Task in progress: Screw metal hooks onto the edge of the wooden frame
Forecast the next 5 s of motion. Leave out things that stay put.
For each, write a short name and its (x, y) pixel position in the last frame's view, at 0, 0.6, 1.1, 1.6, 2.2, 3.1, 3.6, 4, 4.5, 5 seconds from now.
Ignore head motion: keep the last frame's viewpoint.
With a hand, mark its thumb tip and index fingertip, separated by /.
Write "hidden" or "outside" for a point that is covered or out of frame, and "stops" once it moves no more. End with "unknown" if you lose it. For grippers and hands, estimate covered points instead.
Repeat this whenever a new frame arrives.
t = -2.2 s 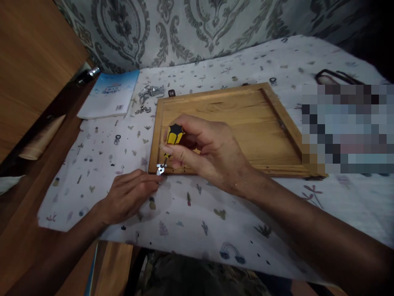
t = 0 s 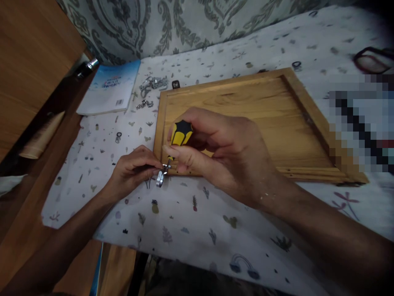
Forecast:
yellow and black screwdriver: (179, 138) (178, 139) (177, 140) (176, 141) (175, 140) (177, 140) (176, 141) (176, 140) (173, 143) (173, 145)
left hand: (161, 171)/(165, 169) (162, 172)/(167, 172) (159, 173)/(167, 171) (158, 174)/(166, 170) (160, 174)/(167, 170) (155, 169)/(161, 163) (152, 170)/(165, 166) (158, 173)/(164, 167) (156, 175)/(166, 167) (157, 176)/(164, 169)
right hand: (159, 147)/(178, 152) (161, 147)/(178, 153) (159, 152)/(178, 153) (159, 156)/(174, 153) (156, 155)/(173, 154) (159, 157)/(174, 152) (157, 159)/(172, 151) (157, 156)/(169, 148) (154, 161)/(170, 155) (154, 161)/(169, 157)

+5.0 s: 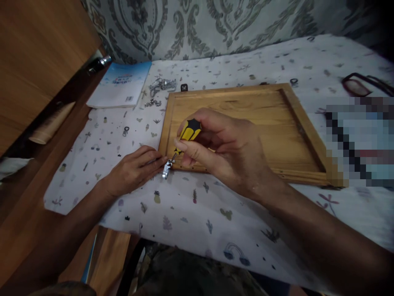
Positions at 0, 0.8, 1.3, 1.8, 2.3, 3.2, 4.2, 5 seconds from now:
right hand: (171, 146)/(183, 146) (171, 144)/(183, 143) (167, 141)/(187, 144) (168, 142)/(186, 144) (169, 145)/(188, 144) (169, 142)/(189, 145) (166, 147)/(188, 148) (164, 151)/(183, 142)

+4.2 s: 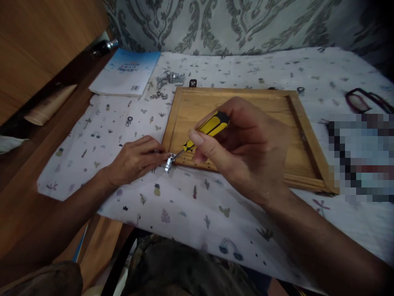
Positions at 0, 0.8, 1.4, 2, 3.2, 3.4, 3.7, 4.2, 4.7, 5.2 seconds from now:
yellow and black screwdriver: (206, 131) (204, 130) (199, 128) (192, 122) (190, 121) (186, 118) (192, 119) (190, 118) (188, 118) (183, 121)
right hand: (182, 136)/(204, 140) (181, 140)/(199, 134) (188, 133)/(192, 132) (188, 121)/(177, 104) (169, 122)/(183, 120) (179, 116)/(170, 108) (171, 118)/(191, 114) (173, 120)/(192, 110) (171, 119)/(183, 110) (169, 121)/(180, 113)

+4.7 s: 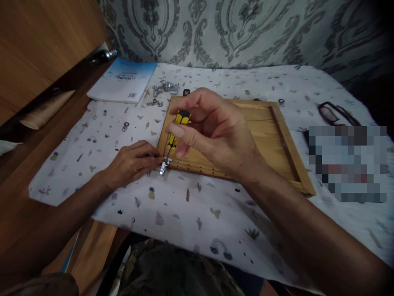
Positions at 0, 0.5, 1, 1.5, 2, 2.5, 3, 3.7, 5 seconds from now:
yellow and black screwdriver: (179, 127) (174, 130) (173, 131) (174, 133) (174, 132) (172, 135) (173, 138) (174, 135) (177, 130)
left hand: (160, 165)/(165, 162) (159, 165)/(164, 163) (159, 166)/(163, 163) (160, 167)/(164, 161) (159, 174)/(170, 158) (161, 181)/(168, 159) stops
right hand: (164, 127)/(174, 120) (161, 130)/(171, 122) (161, 132)/(164, 121) (163, 138)/(163, 125) (166, 137)/(154, 125) (159, 138)/(160, 134) (160, 142)/(168, 137) (165, 138)/(168, 138) (165, 130)/(181, 133)

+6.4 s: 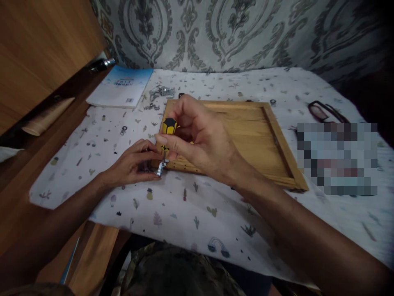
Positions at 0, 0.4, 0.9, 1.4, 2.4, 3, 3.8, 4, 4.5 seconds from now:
yellow and black screwdriver: (167, 131) (160, 129) (172, 119) (171, 124) (164, 133) (168, 132) (163, 138) (164, 135) (159, 134)
right hand: (156, 136)/(160, 127) (146, 132)/(160, 130) (160, 113)/(172, 118) (159, 115)/(172, 123) (153, 135)/(162, 130) (154, 135)/(159, 132) (144, 142)/(166, 142) (151, 139)/(158, 139) (151, 140)/(157, 139)

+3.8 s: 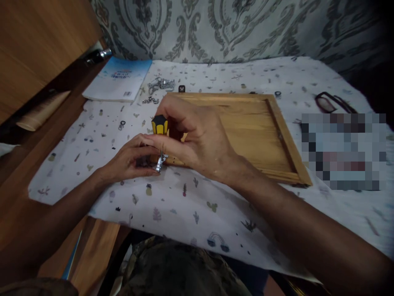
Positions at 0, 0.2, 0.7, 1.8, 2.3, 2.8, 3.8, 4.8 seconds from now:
yellow and black screwdriver: (161, 130) (162, 127) (157, 126) (155, 124) (157, 123) (169, 111) (169, 114) (167, 116)
right hand: (139, 134)/(165, 135) (147, 131)/(156, 131) (147, 132)/(154, 132) (144, 129)/(156, 133) (142, 125)/(166, 132) (148, 119)/(166, 122) (153, 119)/(162, 121) (151, 122)/(172, 127)

